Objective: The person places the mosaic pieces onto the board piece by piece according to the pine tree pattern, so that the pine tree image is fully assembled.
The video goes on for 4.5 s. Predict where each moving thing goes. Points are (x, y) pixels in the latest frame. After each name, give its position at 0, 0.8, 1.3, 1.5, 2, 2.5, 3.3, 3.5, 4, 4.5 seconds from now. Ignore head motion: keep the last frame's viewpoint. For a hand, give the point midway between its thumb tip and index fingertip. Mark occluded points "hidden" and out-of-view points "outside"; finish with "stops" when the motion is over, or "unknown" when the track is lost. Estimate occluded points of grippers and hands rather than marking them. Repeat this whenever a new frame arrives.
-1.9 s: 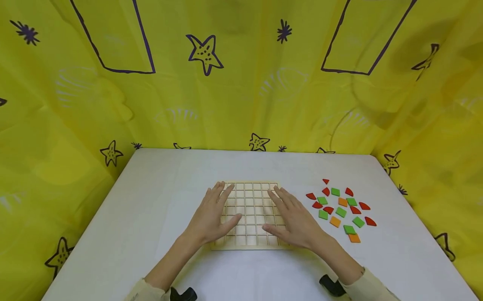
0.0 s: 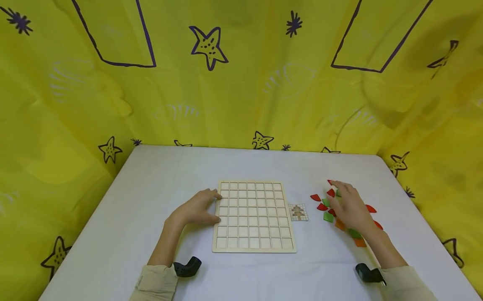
small red triangle tile: (330, 182) (330, 182) (331, 183) (331, 182) (330, 185) (330, 186) (306, 185) (297, 185) (273, 186) (258, 186)
right hand: (333, 191) (334, 184) (333, 185) (332, 186) (332, 190) (333, 192) (307, 188) (298, 188) (275, 190) (259, 189)

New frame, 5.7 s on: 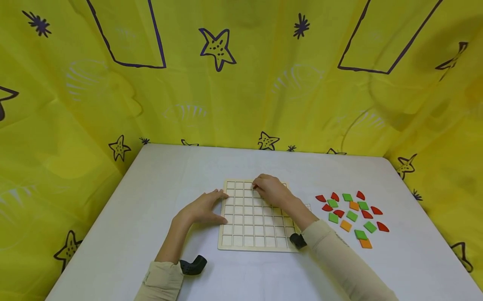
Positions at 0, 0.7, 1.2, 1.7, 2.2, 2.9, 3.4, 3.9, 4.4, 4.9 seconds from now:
green square tile: (332, 203) (332, 203) (332, 203) (332, 203) (332, 203) (332, 203) (331, 203) (332, 203) (320, 200) (293, 199)
right hand: (258, 188) (275, 188) (291, 192) (310, 197) (325, 205) (335, 205) (333, 206) (334, 207) (322, 203) (297, 203)

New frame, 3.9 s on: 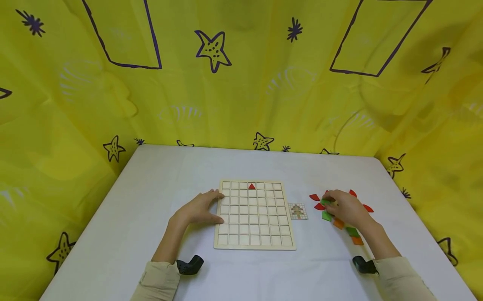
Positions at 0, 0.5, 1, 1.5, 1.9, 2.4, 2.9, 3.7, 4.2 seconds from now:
green square tile: (325, 201) (314, 199) (288, 198) (264, 200) (255, 195) (251, 193) stops
right hand: (328, 205) (316, 201) (292, 201) (267, 202) (259, 197) (255, 196) (258, 196) (287, 201) (305, 200)

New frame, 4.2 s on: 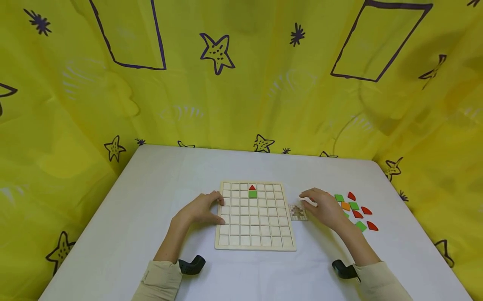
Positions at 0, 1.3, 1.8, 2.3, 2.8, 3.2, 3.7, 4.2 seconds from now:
red quarter-circle tile: hidden (328, 196) (327, 195) (325, 197) (310, 195) (296, 194) (277, 196) (266, 194)
right hand: (305, 201) (330, 198) (328, 199) (323, 200) (311, 197) (298, 197) (277, 198) (266, 196)

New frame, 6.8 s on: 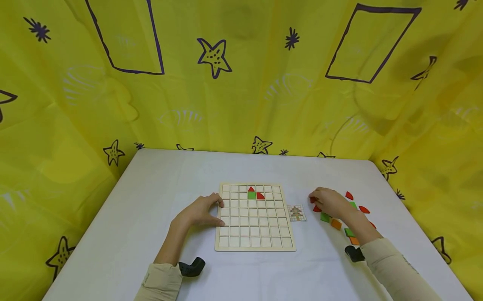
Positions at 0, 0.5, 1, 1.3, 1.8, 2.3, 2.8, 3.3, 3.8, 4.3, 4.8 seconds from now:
red quarter-circle tile: (313, 200) (311, 199) (303, 198) (293, 197) (274, 197) (258, 197) (245, 196) stops
right hand: (315, 202) (314, 203) (307, 201) (298, 200) (278, 199) (261, 199) (249, 198) (248, 198) (251, 201) (268, 203) (285, 208)

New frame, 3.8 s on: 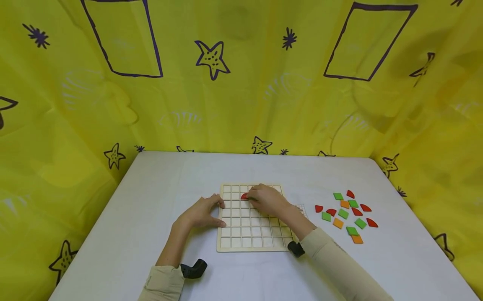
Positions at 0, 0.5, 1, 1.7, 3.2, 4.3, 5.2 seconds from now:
orange square tile: (338, 223) (338, 223) (338, 223) hidden (337, 222) (334, 223) (310, 213)
right hand: (251, 201) (269, 203) (286, 208) (307, 209) (339, 226) (337, 226) (313, 215)

